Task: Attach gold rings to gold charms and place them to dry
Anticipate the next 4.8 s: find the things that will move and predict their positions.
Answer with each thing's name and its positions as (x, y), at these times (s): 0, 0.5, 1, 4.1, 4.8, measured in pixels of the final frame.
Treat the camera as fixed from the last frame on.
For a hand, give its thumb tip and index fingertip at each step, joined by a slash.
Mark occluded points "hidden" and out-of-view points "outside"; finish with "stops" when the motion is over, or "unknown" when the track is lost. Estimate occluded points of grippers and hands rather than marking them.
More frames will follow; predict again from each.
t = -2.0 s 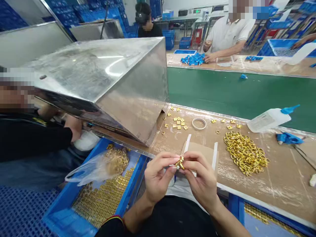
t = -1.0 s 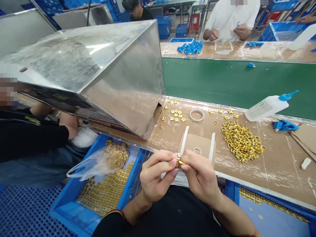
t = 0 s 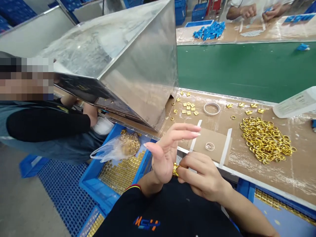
gold charm with attached ring: (176, 170) (175, 168) (179, 151) hidden hidden
left hand: (146, 145)/(200, 139) (149, 141)/(198, 142) (176, 146)/(187, 146) (148, 150)/(146, 148) (166, 162)/(170, 161)
right hand: (181, 172)/(177, 180) (181, 169)/(177, 181) (179, 152)/(178, 161) (165, 163)/(168, 165) (169, 159)/(169, 162)

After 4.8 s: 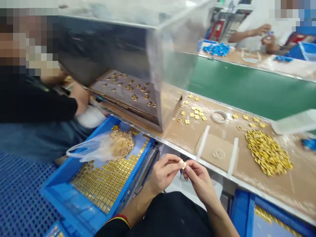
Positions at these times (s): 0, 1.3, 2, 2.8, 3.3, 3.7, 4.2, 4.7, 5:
square gold charm: (183, 165) (213, 163) stops
thin glue applicator stick: hidden (226, 156) (224, 154) (229, 158) (222, 162) stops
left hand: (179, 169)/(187, 167) (214, 165)/(215, 162) (213, 162)/(213, 160) stops
right hand: (185, 165)/(181, 169) (225, 160)/(224, 157) (226, 157)/(223, 154) (237, 161)/(232, 160) (226, 165)/(224, 162) (224, 164)/(222, 162) stops

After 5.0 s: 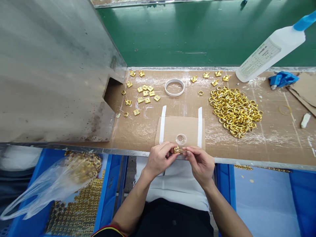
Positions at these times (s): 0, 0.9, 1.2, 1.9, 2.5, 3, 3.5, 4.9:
thin glue applicator stick: (182, 151) (184, 138) (186, 138) (186, 146) (183, 150) stops
right hand: (187, 152)/(184, 151) (188, 138)/(183, 139) (191, 138)/(188, 139) (196, 145)/(192, 145) (187, 151)/(184, 151) stops

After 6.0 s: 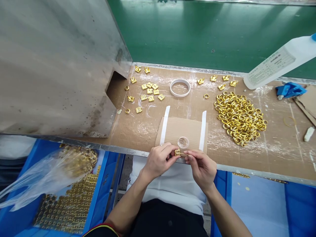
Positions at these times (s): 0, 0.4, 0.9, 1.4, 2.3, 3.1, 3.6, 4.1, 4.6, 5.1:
thin glue applicator stick: (184, 153) (184, 153) (188, 141) (188, 143) (184, 154) stops
right hand: (188, 156)/(186, 155) (190, 156)/(188, 154) (192, 141)/(186, 141) (195, 144)/(191, 145) (188, 157)/(184, 156) stops

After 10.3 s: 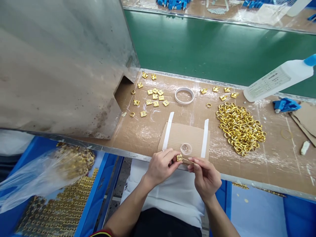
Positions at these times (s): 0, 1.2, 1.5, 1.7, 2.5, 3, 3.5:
square gold charm: (179, 158) (129, 230) outside outside outside outside (176, 206)
small gold ring: hidden hidden hidden hidden outside outside (195, 202)
left hand: (182, 159)/(180, 157) outside/(139, 212) outside/(80, 216) outside/(57, 221) outside/(67, 221) outside/(141, 228) (175, 223)/(177, 191)
right hand: (195, 165)/(193, 162) outside/(144, 227) (44, 195)/(61, 189) (22, 130)/(32, 118) outside outside/(154, 223) (195, 205)/(191, 191)

